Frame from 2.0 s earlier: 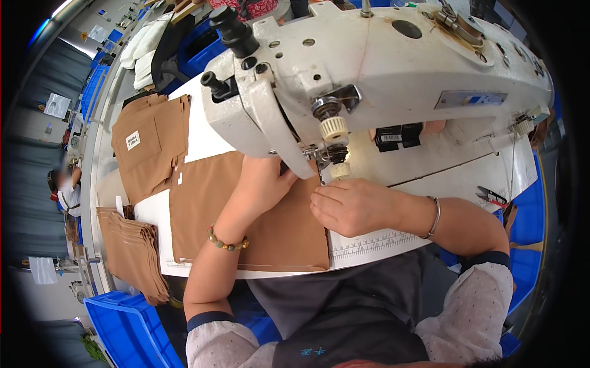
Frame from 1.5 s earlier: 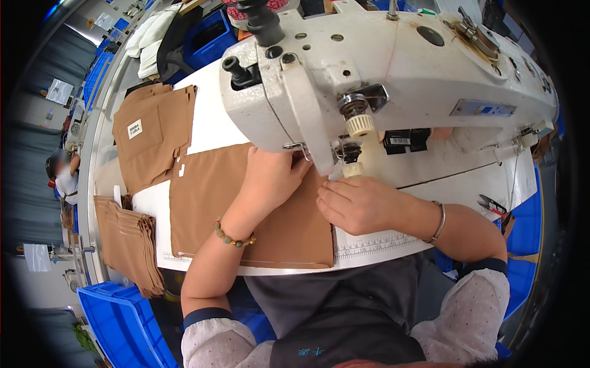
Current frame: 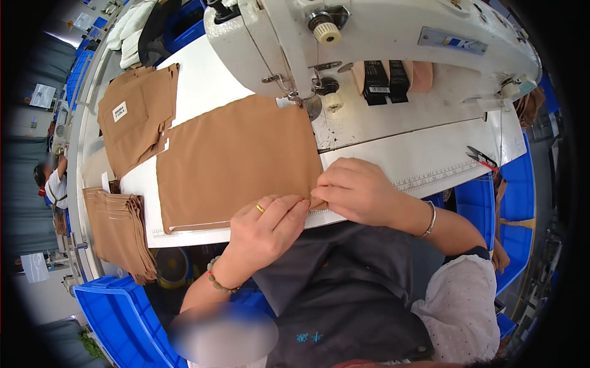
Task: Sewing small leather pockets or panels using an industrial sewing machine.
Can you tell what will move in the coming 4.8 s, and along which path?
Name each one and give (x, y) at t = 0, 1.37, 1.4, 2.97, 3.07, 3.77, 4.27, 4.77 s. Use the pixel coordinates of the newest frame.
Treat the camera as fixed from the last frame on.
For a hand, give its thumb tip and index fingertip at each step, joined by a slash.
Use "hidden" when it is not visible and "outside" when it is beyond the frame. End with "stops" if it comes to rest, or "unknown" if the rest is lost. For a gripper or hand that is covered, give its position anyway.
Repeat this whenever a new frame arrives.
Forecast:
brown fabric pouch lining: (238, 164) (234, 164) (234, 161) (203, 125) stops
left hand: (299, 214)/(304, 204) (303, 193)/(301, 158) (302, 190)/(300, 155) (287, 140)/(285, 135) (283, 141)/(282, 139) (290, 144)/(287, 131) (285, 156)/(302, 139) (288, 155)/(295, 146)
right hand: (328, 204)/(324, 196) (336, 218)/(339, 212) (336, 215)/(338, 209) (318, 134)/(323, 133) (318, 134)/(322, 133) (317, 136)/(322, 134) (328, 140)/(325, 137) (329, 144)/(328, 142)

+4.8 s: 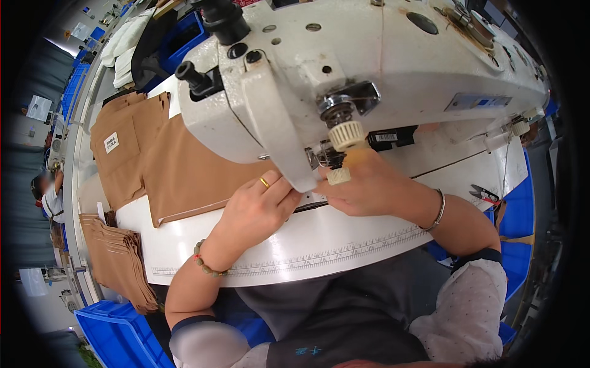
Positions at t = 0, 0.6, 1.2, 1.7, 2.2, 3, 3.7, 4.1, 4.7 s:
brown fabric pouch lining: (195, 173) (190, 168) (191, 170) (185, 167) (181, 173) (277, 255) (283, 289) (269, 298) (200, 238)
left hand: (287, 201)/(294, 193) (283, 186)/(291, 172) (283, 184)/(294, 169) (270, 171)/(279, 164) (217, 189)/(206, 193) (227, 259)/(213, 239) (249, 251)/(247, 243) (226, 247)/(231, 247) (227, 182)/(227, 180)
right hand: (330, 192)/(328, 189) (329, 180)/(338, 177) (330, 178)/(335, 175) (325, 174)/(323, 170) (309, 216)/(313, 206) (343, 283)/(333, 267) (303, 248)/(299, 217) (305, 290)/(282, 287) (267, 261)/(263, 250)

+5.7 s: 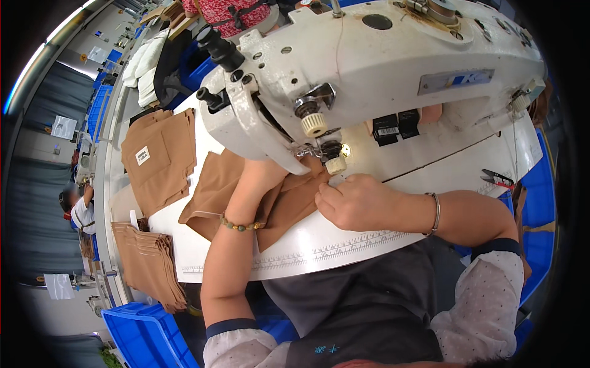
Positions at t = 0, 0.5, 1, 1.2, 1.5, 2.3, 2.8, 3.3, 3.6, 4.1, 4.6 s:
brown fabric pouch lining: (263, 202) (244, 199) (248, 190) (239, 195) (236, 189) (221, 176) (192, 155) (226, 184) (230, 185) (250, 221) (257, 226)
left hand: (300, 153)/(295, 144) (321, 215)/(312, 184) (302, 224)/(310, 200) (304, 200)/(315, 174) (304, 190)/(310, 169) (277, 150)/(279, 140) (150, 128)/(144, 133) (272, 203)/(262, 191) (261, 193)/(258, 193) (211, 203)/(215, 210) (233, 208)/(232, 210)
right hand: (332, 206)/(337, 202) (324, 200)/(327, 196) (334, 212)/(334, 200) (336, 216)/(330, 200) (335, 204)/(328, 190) (329, 187)/(331, 180) (332, 188)/(325, 174) (331, 185)/(325, 173) (321, 196)/(320, 189) (284, 219)/(302, 211) (299, 225)/(273, 203)

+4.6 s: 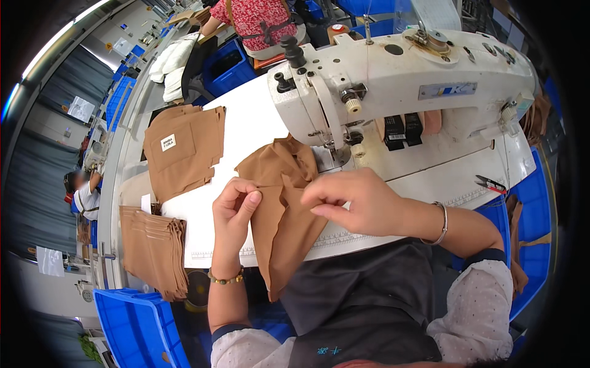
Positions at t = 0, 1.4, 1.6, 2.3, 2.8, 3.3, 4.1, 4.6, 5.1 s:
brown fabric pouch lining: (281, 207) (290, 199) (291, 197) (286, 195) (270, 190) (262, 183) (250, 172) (257, 200) (249, 214)
left hand: (259, 191)/(258, 194) (321, 157)/(317, 143) (319, 156)/(315, 144) (315, 151)/(313, 137) (318, 204)/(327, 185) (313, 199)/(330, 183) (307, 171)/(323, 157) (292, 216)/(282, 188) (210, 225)/(198, 216)
right hand: (320, 207)/(301, 185) (343, 210)/(342, 205) (341, 207)/(345, 205) (340, 206)/(344, 204) (343, 204)/(344, 202) (347, 198)/(346, 190) (346, 184)/(347, 181) (340, 192)/(337, 186) (268, 202)/(271, 198)

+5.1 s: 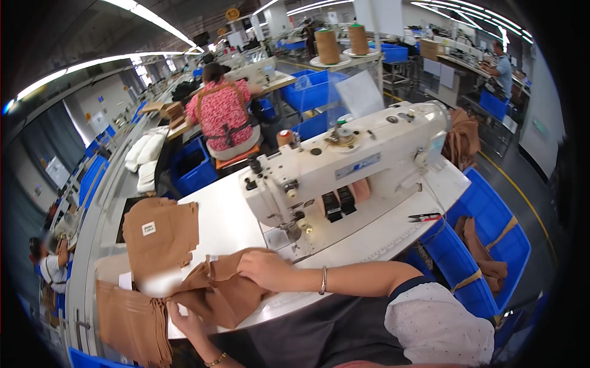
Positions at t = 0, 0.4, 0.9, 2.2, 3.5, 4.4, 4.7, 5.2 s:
brown fabric pouch lining: (226, 287) (264, 273) (298, 269) (308, 275) hidden hidden hidden hidden
brown pocket panel with white logo label: (159, 236) (159, 236) (159, 236) (159, 236) (159, 235) (235, 286) (238, 292) (264, 279)
plain brown fabric panel: (131, 322) (131, 322) (131, 322) (131, 322) (131, 322) (131, 322) (129, 322) (213, 302)
left hand: (190, 299)/(179, 291) (194, 287)/(197, 286) (226, 275)/(216, 263) (228, 277)/(216, 271) (172, 258)/(167, 258) (245, 311)/(237, 306) (148, 323)/(146, 326) (240, 273)/(238, 272)
right hand: (242, 274)/(244, 271) (300, 260)/(297, 260) (356, 236)/(349, 243) (310, 304)/(299, 290) (450, 264)/(454, 263) (307, 294)/(296, 282) (296, 299)/(285, 281) (290, 305)/(275, 282)

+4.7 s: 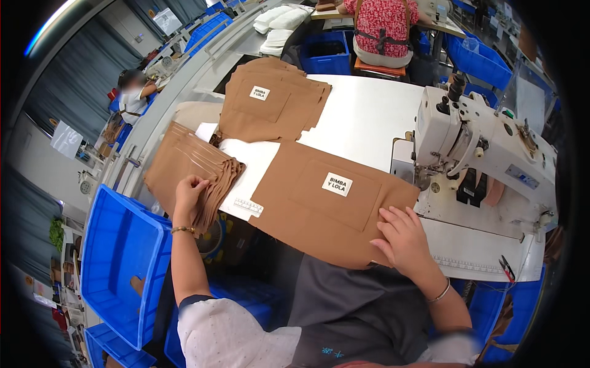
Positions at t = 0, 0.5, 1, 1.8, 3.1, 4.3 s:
brown pocket panel with white logo label: (330, 204) (366, 210) (366, 203) (360, 184) (362, 179) (359, 177)
plain brown fabric panel: (187, 175) (307, 204) (353, 216) (361, 215) (370, 211) (367, 211)
left hand: (206, 182)/(203, 185) (348, 187)/(346, 185) (389, 198)/(384, 187) (387, 205)/(381, 195) (396, 187)/(390, 193) (398, 210)/(400, 199)
right hand: (373, 247)/(378, 223) (365, 249)/(370, 218) (365, 245)/(366, 222) (402, 209)/(400, 213) (407, 202)/(402, 205) (406, 206)/(400, 207)

